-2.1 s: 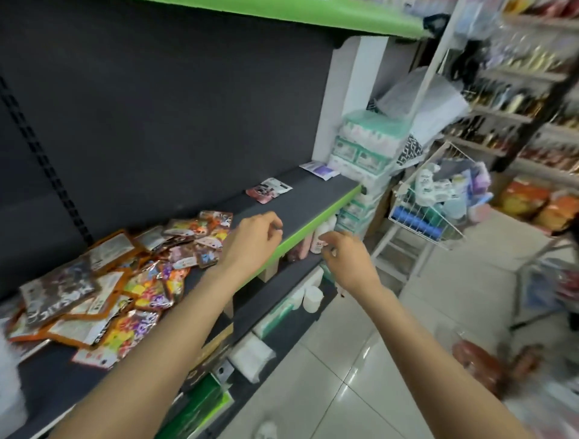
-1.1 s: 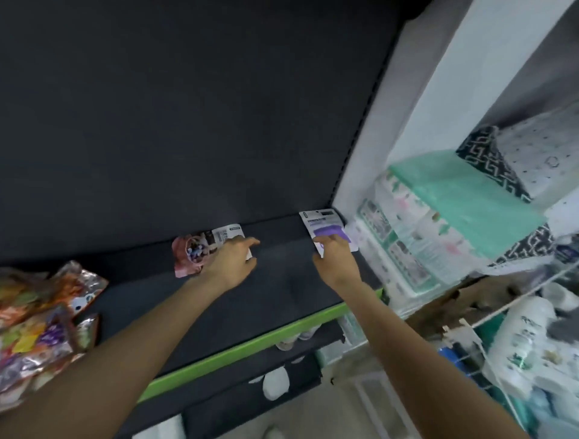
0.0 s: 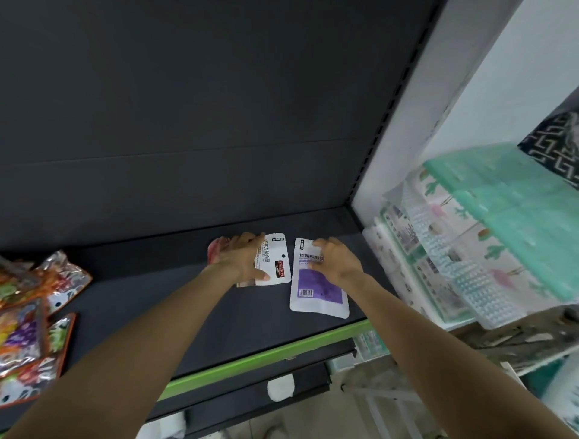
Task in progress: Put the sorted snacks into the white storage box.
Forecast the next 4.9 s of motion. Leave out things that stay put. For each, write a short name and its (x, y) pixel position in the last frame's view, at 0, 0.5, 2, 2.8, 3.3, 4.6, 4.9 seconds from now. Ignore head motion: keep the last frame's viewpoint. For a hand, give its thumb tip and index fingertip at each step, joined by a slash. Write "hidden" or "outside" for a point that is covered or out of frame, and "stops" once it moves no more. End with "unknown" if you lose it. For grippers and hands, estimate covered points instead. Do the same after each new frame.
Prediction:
pink and white candy pouch: (253, 260) (236, 274) hidden hidden hidden outside outside
purple and white candy pouch: (318, 279) (312, 281) outside outside outside outside outside
left hand: (267, 276)/(262, 229) (242, 240)/(241, 232) unknown
right hand: (308, 261)/(315, 241) (311, 242)/(307, 240) unknown

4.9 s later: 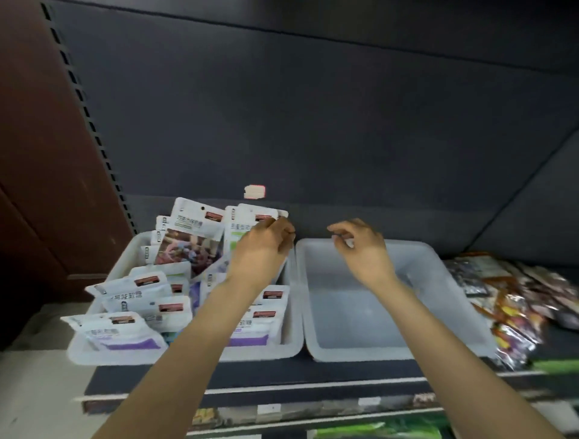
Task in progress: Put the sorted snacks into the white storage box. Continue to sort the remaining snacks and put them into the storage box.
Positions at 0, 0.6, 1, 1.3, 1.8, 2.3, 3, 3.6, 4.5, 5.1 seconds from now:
brown-edged stone candy packet: (465, 282) (465, 282) (460, 273) (475, 271) (437, 239) (352, 258) (393, 264) (407, 263) (400, 255) (400, 255)
brown-edged stone candy packet: hidden (486, 264) (486, 264) (494, 264) (488, 247) (402, 257) (401, 252) stops
brown Mosaic candy packet: hidden hidden hidden hidden hidden (489, 265) (489, 265) (489, 265) (495, 268) (501, 233)
brown Mosaic candy packet: hidden (512, 268) (512, 268) (512, 268) (512, 268) (512, 268) (512, 268) (512, 268) (514, 267) (517, 257)
left hand: (287, 233)/(289, 226) (488, 278)/(482, 263) (481, 301)/(465, 261) (483, 278)/(476, 267) (437, 226)/(432, 222) (350, 246)/(354, 246) (391, 250)/(393, 251) (410, 249)/(410, 236) (488, 279)/(480, 270) (477, 231)/(481, 233)
right hand: (336, 236)/(328, 230) (517, 286)/(510, 271) (492, 288)/(490, 259) (511, 279)/(498, 276) (502, 228)/(490, 227) (410, 242)/(401, 242) (421, 264)/(420, 243) (448, 264)/(446, 245) (513, 283)/(513, 275) (527, 243)/(515, 241)

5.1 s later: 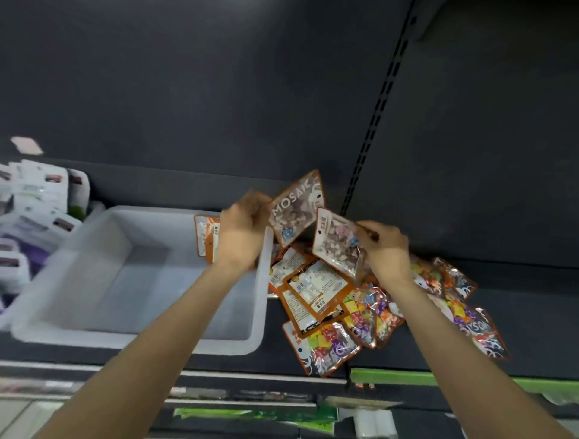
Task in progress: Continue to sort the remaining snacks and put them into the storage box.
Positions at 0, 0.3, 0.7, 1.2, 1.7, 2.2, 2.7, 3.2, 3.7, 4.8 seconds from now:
brown Mosaic candy packet: (296, 208) (190, 212) (144, 224) (202, 255) (228, 261) (230, 280) (230, 280) (230, 280) (230, 280) hidden
brown Mosaic candy packet: (339, 243) (261, 225) (217, 250) (229, 240) stops
brown-edged stone candy packet: (318, 285) (318, 285) (318, 285) (318, 285) (318, 285) (324, 287) (335, 274) (262, 243) (230, 249) (211, 262)
brown-edged packet with white label: (303, 310) (303, 310) (303, 310) (303, 310) (303, 310) (303, 310) (303, 310) (307, 301) (309, 268) (236, 295)
left hand: (264, 205)/(271, 207) (157, 207)/(162, 206) (112, 206)/(122, 211) (175, 233)/(188, 237) (209, 248)/(214, 228) (314, 286)/(322, 258) (328, 281)/(328, 267) (237, 238)/(243, 233) (195, 239)/(200, 236) (206, 268)/(213, 258)
right hand: (357, 226)/(352, 222) (275, 203)/(272, 202) (238, 235)/(229, 235) (264, 251)/(269, 229) (267, 259)/(278, 239) (362, 291)/(361, 262) (369, 299)/(358, 267) (314, 293)/(318, 263) (321, 249)/(321, 248) (243, 271)/(237, 258)

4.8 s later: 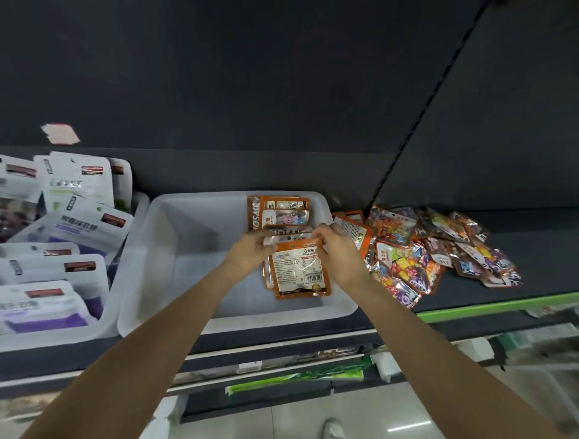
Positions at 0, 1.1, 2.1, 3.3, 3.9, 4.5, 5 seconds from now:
brown-edged stone candy packet: (277, 241) hidden hidden hidden (292, 245) stops
brown-edged packet with white label: (299, 269) (291, 285) stops
orange-edged candy packet: (355, 235) (363, 231) (354, 209) (206, 221) (184, 223) (209, 202) (208, 202)
colorful fruit candy packet: hidden hidden (390, 226) (257, 228) (215, 227) (205, 227) (206, 218)
left hand: (276, 246)/(276, 237) (334, 228)/(335, 204) (337, 195)/(339, 195) (169, 208)/(178, 199) (169, 203)/(174, 198) (185, 221)/(182, 194) (286, 222)/(286, 207)
right hand: (319, 244)/(310, 232) (372, 218)/(368, 213) (414, 220)/(407, 220) (275, 208)/(267, 207) (235, 211)/(228, 211) (216, 226)/(217, 204) (325, 229)/(318, 214)

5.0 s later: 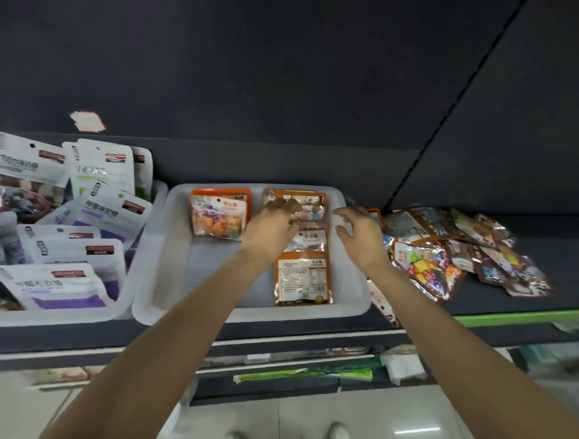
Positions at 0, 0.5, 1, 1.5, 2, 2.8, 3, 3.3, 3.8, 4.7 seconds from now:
colorful fruit candy packet: (404, 293) (404, 293) (412, 294) (328, 212) (215, 222) (207, 217) (212, 217) (219, 216) stops
colorful fruit candy packet: (423, 267) (423, 267) (447, 266) (396, 199) (263, 220) (210, 250) (213, 244) stops
brown Mosaic candy packet: (409, 225) (409, 225) (409, 225) (409, 225) (409, 225) (409, 225) (409, 225) (409, 225) (409, 225) (426, 211)
orange-edged candy packet: (472, 228) (472, 228) (472, 228) (472, 228) (472, 228) (472, 228) (472, 228) (472, 228) (472, 228) (461, 219)
left hand: (298, 217)/(299, 202) (417, 275)/(404, 236) (406, 265)/(406, 257) (303, 192)/(297, 188) (193, 205)/(190, 203) (191, 214)/(196, 199) (221, 217)/(223, 204) (337, 222)/(340, 213) (411, 255)/(407, 232) (409, 208)/(410, 206)
right hand: (338, 225)/(332, 210) (423, 271)/(429, 239) (455, 249)/(459, 251) (416, 188)/(413, 188) (272, 204)/(271, 203) (221, 219)/(218, 207) (261, 216)/(257, 206) (377, 242)/(369, 233) (459, 259)/(473, 232) (485, 213)/(473, 207)

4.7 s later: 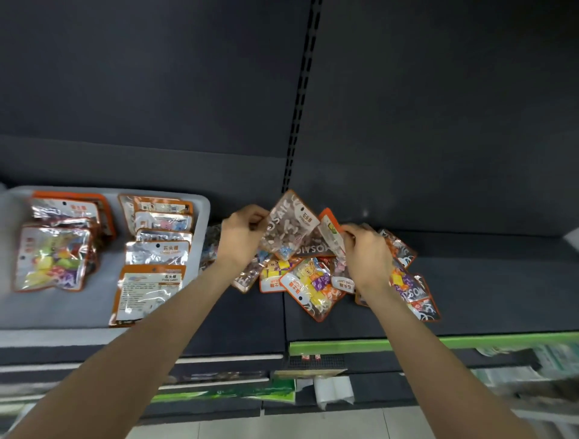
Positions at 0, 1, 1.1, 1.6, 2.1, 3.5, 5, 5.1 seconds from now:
brown Mosaic candy packet: (289, 224) (141, 295) stops
orange-edged candy packet: (332, 234) (91, 239) (61, 246) (49, 272) (52, 287) (52, 287) hidden hidden
yellow and purple candy packet: (313, 287) (313, 287) (313, 287) (313, 287) (313, 287) (312, 281) (17, 295) (20, 292)
colorful fruit candy packet: (404, 284) (404, 284) (404, 284) (404, 284) (404, 284) (368, 299) (90, 264) (78, 265)
left hand: (264, 220)/(268, 219) (32, 260)/(41, 240) outside outside (91, 251)/(108, 229) (303, 265)/(305, 260) (16, 278)/(39, 257) (7, 283)/(34, 250)
right hand: (346, 229)/(340, 223) (87, 220)/(87, 212) (51, 229)/(50, 222) (21, 249)/(21, 234) (182, 261)/(181, 246) (355, 288)/(357, 260) (70, 235)/(68, 231) (63, 237)/(59, 234)

